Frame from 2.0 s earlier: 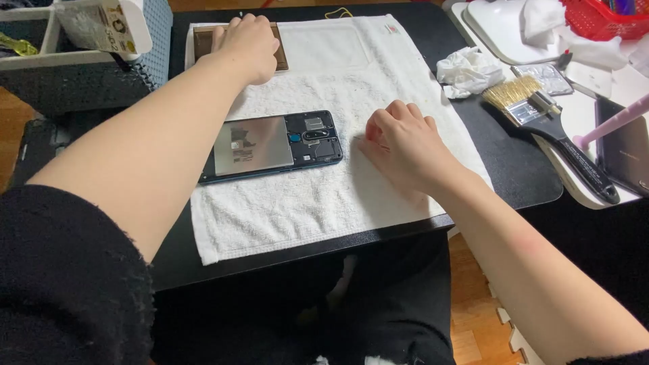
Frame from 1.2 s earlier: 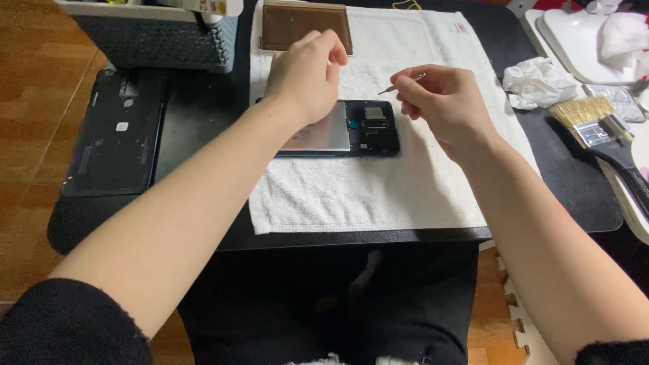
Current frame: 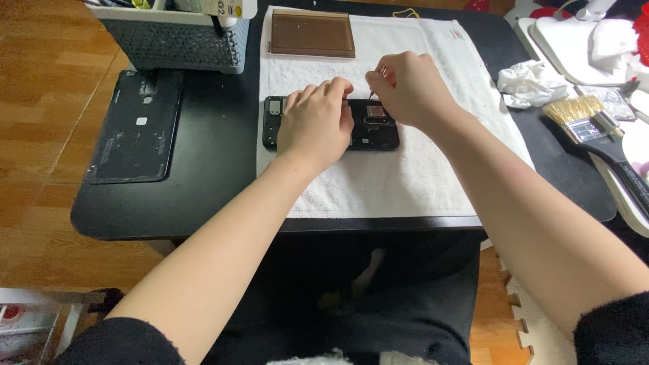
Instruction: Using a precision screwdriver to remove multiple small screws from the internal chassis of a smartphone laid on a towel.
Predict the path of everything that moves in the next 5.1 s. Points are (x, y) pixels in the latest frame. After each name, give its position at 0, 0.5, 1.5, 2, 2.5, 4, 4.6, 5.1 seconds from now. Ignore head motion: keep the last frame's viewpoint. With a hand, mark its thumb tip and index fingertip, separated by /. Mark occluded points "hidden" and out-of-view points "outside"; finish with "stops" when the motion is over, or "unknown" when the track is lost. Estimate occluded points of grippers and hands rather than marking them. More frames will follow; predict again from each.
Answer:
left hand: (346, 109)/(349, 95) (348, 112)/(350, 97) (346, 112)/(351, 96) (347, 111)/(349, 82) (346, 111)/(351, 88) (361, 112)/(369, 101) (355, 113)/(372, 100) (360, 112)/(369, 101)
right hand: (375, 75)/(382, 92) (367, 72)/(400, 93) (383, 68)/(375, 100) (371, 85)/(369, 92) (370, 81)/(382, 91) (367, 73)/(378, 88) (371, 74)/(358, 57) (363, 74)/(352, 51)

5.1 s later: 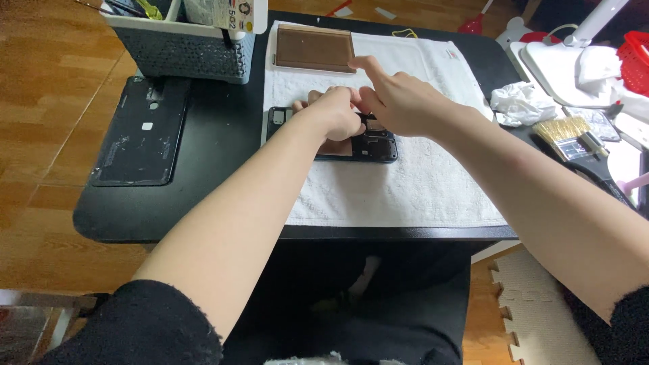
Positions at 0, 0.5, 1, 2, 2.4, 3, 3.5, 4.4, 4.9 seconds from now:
thin metal precision screwdriver: hidden hidden (374, 111) (400, 118) (397, 118) (397, 117) (403, 118) (388, 102) (364, 94)
left hand: (359, 125)/(368, 114) (359, 124)/(369, 116) (378, 113)/(366, 115) (362, 105)/(360, 109) (366, 116)/(363, 115) (365, 119)/(361, 118) (338, 68)/(344, 61) (346, 54)/(355, 59) (333, 107)/(339, 111)
right hand: (363, 89)/(352, 67) (366, 88)/(357, 63) (383, 105)/(377, 80) (394, 118)/(390, 104) (391, 119)/(389, 106) (391, 119)/(388, 105) (398, 117)/(391, 111) (381, 94)/(382, 112) (354, 97)/(372, 109)

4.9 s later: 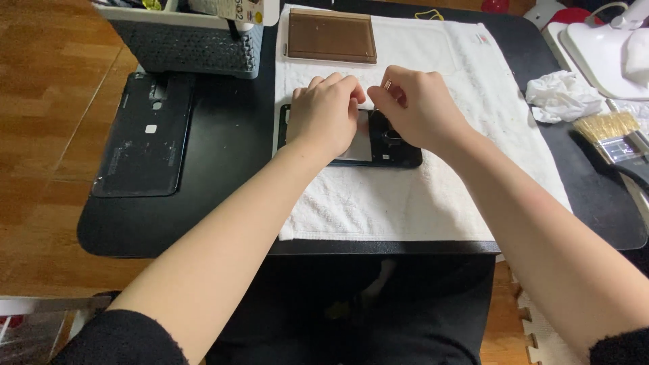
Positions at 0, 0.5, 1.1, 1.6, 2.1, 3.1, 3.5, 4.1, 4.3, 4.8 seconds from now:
thin metal precision screwdriver: (387, 89) (388, 91) (379, 89) (377, 96) (374, 104) hidden hidden hidden hidden hidden
left hand: (351, 102)/(358, 107) (351, 101)/(359, 108) (347, 100)/(352, 104) (374, 128)/(364, 105) (374, 127)/(368, 116) (375, 125)/(362, 105) (374, 123)/(363, 109) (372, 124)/(366, 114) stops
right hand: (375, 92)/(395, 106) (377, 90)/(396, 111) (368, 93)/(394, 110) (355, 85)/(390, 108) (389, 97)/(371, 90) (368, 93)/(363, 89) (359, 92)/(369, 96) (372, 102)/(372, 99) (373, 99)/(371, 98) (377, 98)/(367, 92)

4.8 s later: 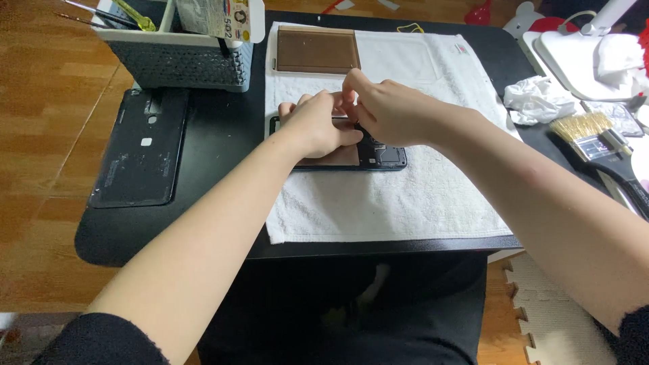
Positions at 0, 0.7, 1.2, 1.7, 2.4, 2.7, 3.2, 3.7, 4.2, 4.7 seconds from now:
left hand: (360, 134)/(354, 123) (358, 132)/(351, 119) (360, 132)/(351, 122) (360, 135)/(354, 125) (354, 118)/(357, 129) (344, 126)/(349, 126) (341, 125)/(350, 115) (345, 70)/(348, 38) (451, 98)/(461, 88) (520, 191)/(518, 185)
right hand: (361, 107)/(351, 102) (351, 106)/(347, 102) (356, 101)/(350, 99) (360, 105)/(349, 98) (394, 104)/(380, 96) (394, 103)/(378, 98) (393, 102)/(376, 98) (392, 107)/(373, 101) (377, 102)/(374, 70) (384, 112)/(367, 103)

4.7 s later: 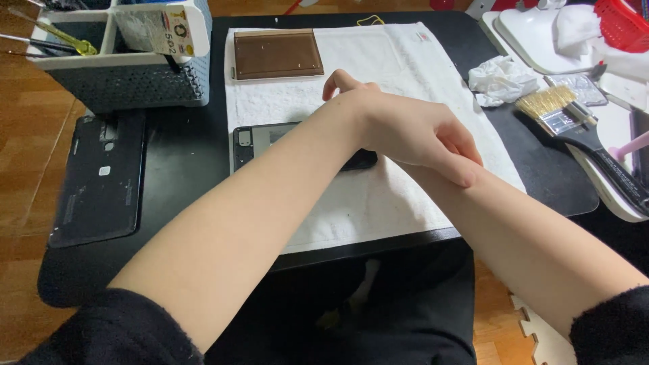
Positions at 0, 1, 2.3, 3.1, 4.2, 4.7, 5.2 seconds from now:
left hand: (481, 175)/(485, 168) (484, 182)/(467, 182) (479, 173)/(456, 177) (467, 170)/(468, 170) (469, 181)/(495, 168) (468, 175)/(492, 180) (466, 171)/(492, 175)

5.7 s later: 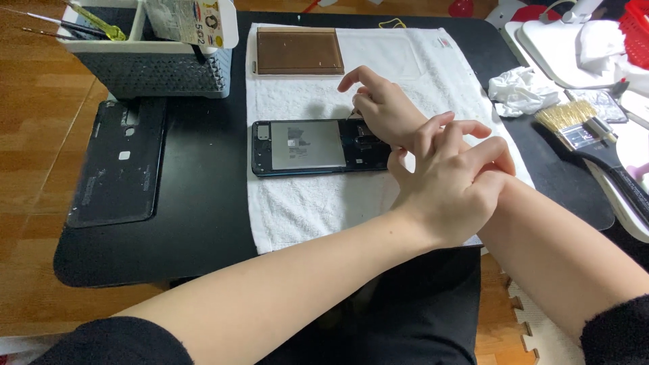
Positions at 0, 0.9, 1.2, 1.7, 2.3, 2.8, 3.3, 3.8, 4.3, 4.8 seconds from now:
thin metal precision screwdriver: (354, 113) (354, 109) (353, 110) (351, 110) (348, 112) (360, 101) (374, 111) (355, 114) stops
left hand: (487, 182)/(507, 187) (486, 172)/(502, 186) (486, 178)/(498, 184) (487, 168)/(491, 186) (481, 184)/(490, 193) (451, 182)/(472, 167) (307, 130)/(313, 123) (305, 131)/(311, 131) stops
right hand: (363, 97)/(343, 93) (366, 96)/(343, 90) (363, 96)/(341, 92) (363, 98)/(340, 90) (363, 96)/(341, 92) (361, 88)/(369, 77) (366, 103)/(361, 121) (347, 112)/(350, 125) (342, 106)/(376, 129) (337, 112)/(369, 127)

